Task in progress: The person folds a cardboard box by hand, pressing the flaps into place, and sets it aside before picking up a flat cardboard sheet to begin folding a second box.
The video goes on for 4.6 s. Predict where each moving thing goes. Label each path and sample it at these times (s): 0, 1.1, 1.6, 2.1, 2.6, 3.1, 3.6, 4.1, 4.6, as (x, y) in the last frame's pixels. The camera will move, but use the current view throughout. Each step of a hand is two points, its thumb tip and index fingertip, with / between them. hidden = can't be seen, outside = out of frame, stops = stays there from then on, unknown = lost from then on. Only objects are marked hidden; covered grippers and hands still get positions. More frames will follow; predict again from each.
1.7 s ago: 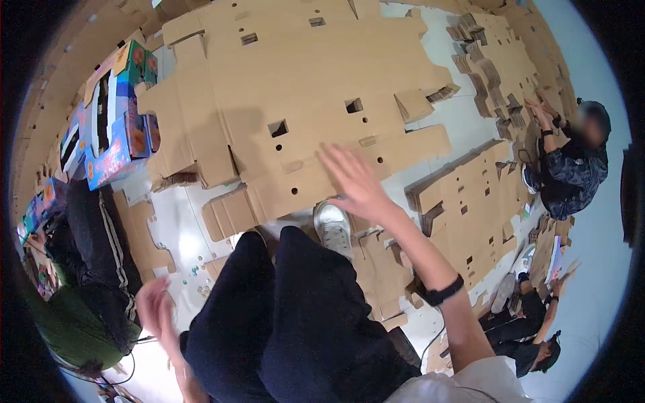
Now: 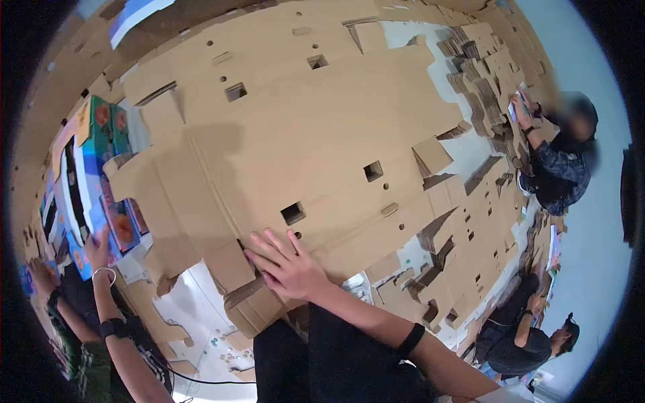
colorful peach-print cardboard box: (83, 186) hidden outside hidden hidden hidden hidden hidden hidden
right hand: (265, 274)/(250, 249) outside outside/(521, 393) outside outside unknown

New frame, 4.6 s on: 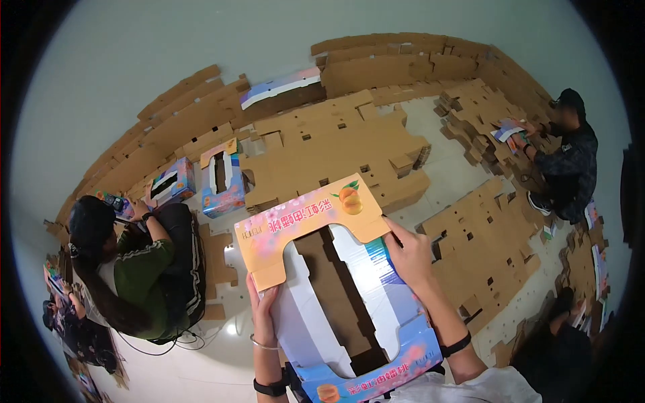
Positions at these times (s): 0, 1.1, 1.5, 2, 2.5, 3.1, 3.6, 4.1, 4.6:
colorful peach-print cardboard box: (338, 292) (337, 295) (335, 296) (334, 296) (336, 296) (334, 298) (334, 299) (311, 250) (288, 247)
left hand: (275, 289)/(259, 266) (275, 288)/(262, 266) (266, 287)/(264, 272) (265, 288)/(267, 273) (275, 287)/(266, 266) (274, 288)/(266, 269) (276, 286)/(259, 262) (252, 254)/(224, 241) (244, 302)/(210, 303)
right hand: (386, 233)/(386, 219) (411, 258)/(413, 245) (422, 314)/(422, 314) (412, 321)/(412, 319) (413, 328)/(423, 336) (403, 333)/(419, 343) (408, 322)/(419, 337) (387, 242)/(398, 235) (341, 328)/(343, 313)

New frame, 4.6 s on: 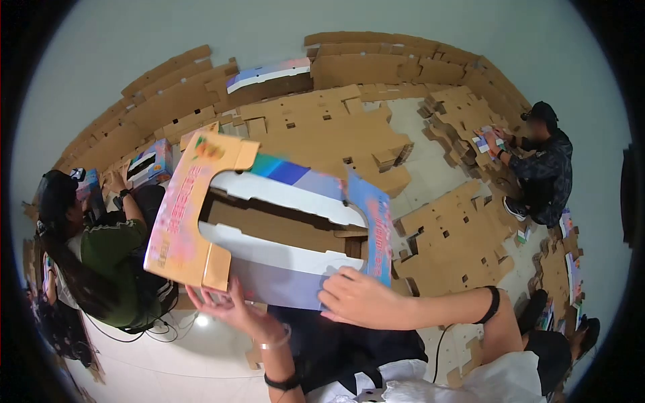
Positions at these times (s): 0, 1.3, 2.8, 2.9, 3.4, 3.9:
colorful peach-print cardboard box: (277, 224) (318, 240) (305, 238) (308, 241) (314, 250) (310, 251)
left hand: (229, 281)/(191, 283) (286, 320)/(267, 296) (320, 299)/(327, 262) (320, 299)/(327, 263) (321, 308)/(334, 272) (321, 315)/(333, 281)
right hand: (329, 312)/(332, 295) (390, 221)/(377, 210) (390, 266)/(383, 260) (393, 290)/(389, 286) (379, 311)/(399, 310) (382, 335)/(402, 328)

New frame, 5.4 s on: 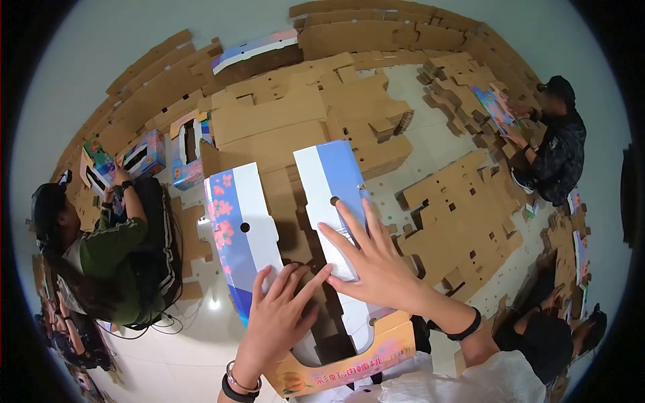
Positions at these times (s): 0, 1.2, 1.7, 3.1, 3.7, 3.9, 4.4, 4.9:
colorful peach-print cardboard box: (294, 247) (297, 241) (296, 232) (303, 240) (343, 207) (336, 204) (313, 192) (305, 198)
left hand: (316, 309)/(328, 269) (310, 306)/(327, 268) (310, 306)/(327, 266) (285, 254)/(296, 215) (315, 221)/(335, 185) (318, 223)/(337, 190) (215, 287)/(203, 257) (234, 352)/(226, 332)
right hand: (334, 277)/(328, 228) (369, 202)/(368, 182) (364, 241)/(361, 209) (480, 278)/(467, 286) (405, 314)/(391, 294) (377, 269)/(368, 229) (458, 221)/(454, 197) (451, 240)/(447, 236)

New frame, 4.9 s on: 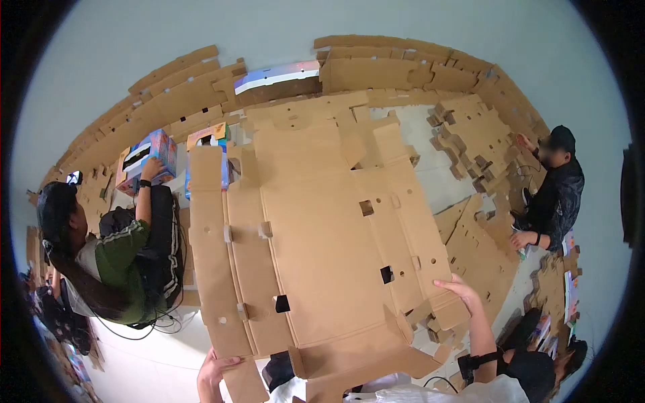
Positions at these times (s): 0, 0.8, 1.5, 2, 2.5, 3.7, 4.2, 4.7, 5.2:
colorful peach-print cardboard box: (322, 252) (342, 236) (316, 136) (304, 136) (313, 140) (411, 201) (373, 209) (344, 218) (413, 212)
left hand: (237, 359)/(231, 341) (230, 322)/(223, 304) (246, 245)/(246, 221) (257, 240)/(259, 229) (259, 233)/(261, 227) (240, 273)/(277, 280) (290, 306)/(295, 300) (283, 313)/(284, 310) (369, 335)/(370, 327)
right hand: (436, 283)/(433, 278) (445, 286)/(445, 276) (333, 204)/(334, 203) (306, 219)/(302, 224) (342, 182)/(348, 184) (498, 231)/(489, 214) (466, 254)/(465, 251) (426, 300)/(424, 297) (483, 299)/(484, 292)

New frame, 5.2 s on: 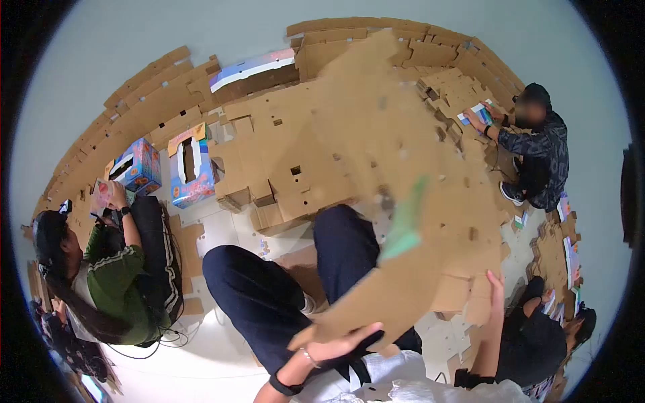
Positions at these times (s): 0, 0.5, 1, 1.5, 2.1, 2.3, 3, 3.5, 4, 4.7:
colorful peach-print cardboard box: (408, 191) (481, 214) (456, 211) (432, 189) (431, 194) (415, 189) (407, 190) (399, 187) (399, 187) (392, 184)
left hand: (380, 328)/(380, 319) (433, 321)/(438, 316) (292, 282)/(299, 277) (267, 251)/(251, 251) (253, 256)/(241, 258) (254, 254)/(243, 258) unknown
right hand: (489, 273)/(489, 266) (520, 289)/(521, 289) (427, 250)/(435, 249) (436, 221)/(444, 228) (454, 233)/(455, 237) (422, 236)/(428, 244) (421, 236)/(427, 239) (410, 241)/(418, 240) (410, 248)/(417, 228) (410, 238)/(418, 219)

